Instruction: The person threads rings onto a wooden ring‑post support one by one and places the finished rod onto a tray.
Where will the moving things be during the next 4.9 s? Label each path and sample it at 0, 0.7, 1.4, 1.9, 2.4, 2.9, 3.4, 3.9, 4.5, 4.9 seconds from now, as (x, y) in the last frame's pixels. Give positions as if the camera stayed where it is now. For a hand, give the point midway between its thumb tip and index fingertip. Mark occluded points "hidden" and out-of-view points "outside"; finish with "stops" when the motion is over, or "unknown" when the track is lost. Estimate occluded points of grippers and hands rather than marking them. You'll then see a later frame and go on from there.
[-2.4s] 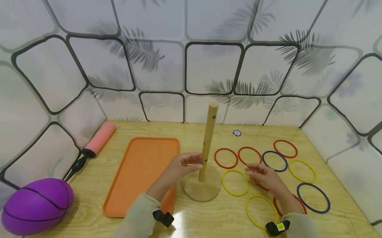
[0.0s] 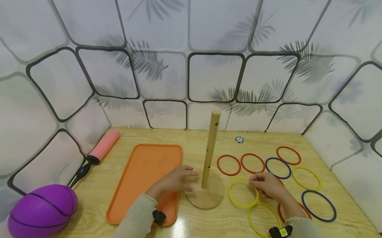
yellow plastic ring: (244, 193) (253, 169) (256, 125) (243, 109) (226, 121) (217, 145) (214, 166) (212, 183) (210, 189) (212, 189)
right hand: (248, 182) (256, 158) (262, 116) (250, 99) (233, 109) (224, 133) (221, 154) (218, 170) (217, 180) (223, 180)

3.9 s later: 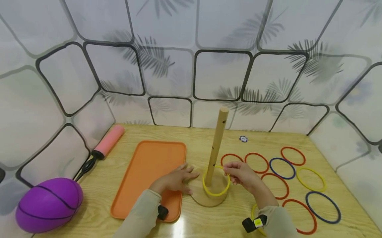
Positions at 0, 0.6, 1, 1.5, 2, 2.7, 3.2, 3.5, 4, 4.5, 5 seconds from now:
red plastic ring: (233, 163) (233, 163) (233, 163) (233, 163) (233, 163) (233, 163) (231, 165) (230, 166) (235, 161) (238, 169) (244, 161)
right hand: (222, 169) (221, 178) (226, 178) (238, 178) (236, 172) (228, 174) (228, 175) (229, 176) (235, 163) (244, 156) (252, 152)

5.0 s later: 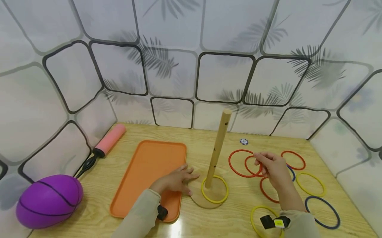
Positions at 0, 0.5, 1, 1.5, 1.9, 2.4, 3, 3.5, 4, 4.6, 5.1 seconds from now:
red plastic ring: (245, 163) (262, 139) (263, 128) (243, 119) (229, 136) (220, 161) (215, 181) (216, 186) (217, 190) stops
right hand: (253, 154) (272, 130) (272, 118) (255, 108) (239, 125) (229, 150) (221, 171) (222, 175) (227, 179) (252, 184) (274, 188)

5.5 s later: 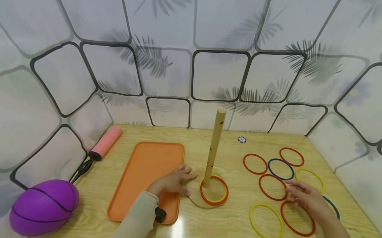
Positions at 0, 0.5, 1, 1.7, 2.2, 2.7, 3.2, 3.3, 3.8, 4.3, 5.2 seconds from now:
red plastic ring: (273, 187) (273, 187) (273, 187) (274, 192) (272, 190) (270, 189) (263, 184) (262, 183) (260, 168) (261, 157) (253, 126)
right hand: (285, 185) (288, 180) (285, 180) (282, 182) (278, 180) (278, 181) (272, 175) (271, 173) (270, 158) (276, 147) (272, 115)

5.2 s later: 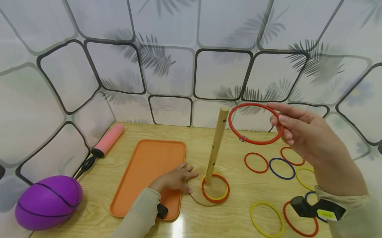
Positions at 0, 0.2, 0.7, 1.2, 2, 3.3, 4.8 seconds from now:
red plastic ring: (256, 124) (246, 118) (230, 120) (227, 133) (222, 154) (218, 183) (217, 183)
right hand: (275, 114) (265, 108) (246, 110) (240, 123) (233, 146) (227, 175) (316, 184)

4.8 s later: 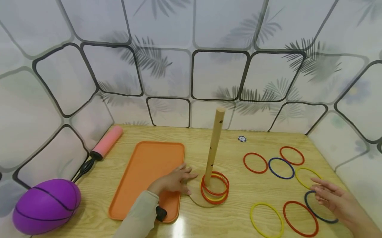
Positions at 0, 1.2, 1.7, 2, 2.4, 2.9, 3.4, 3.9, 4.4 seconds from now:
blue plastic ring: (322, 206) (323, 207) (328, 211) (326, 211) (326, 207) (322, 197) (305, 184) (291, 170) (283, 133)
right hand: (315, 184) (333, 197) (328, 194) (329, 195) (337, 199) (334, 190) (317, 176) (304, 159) (297, 125)

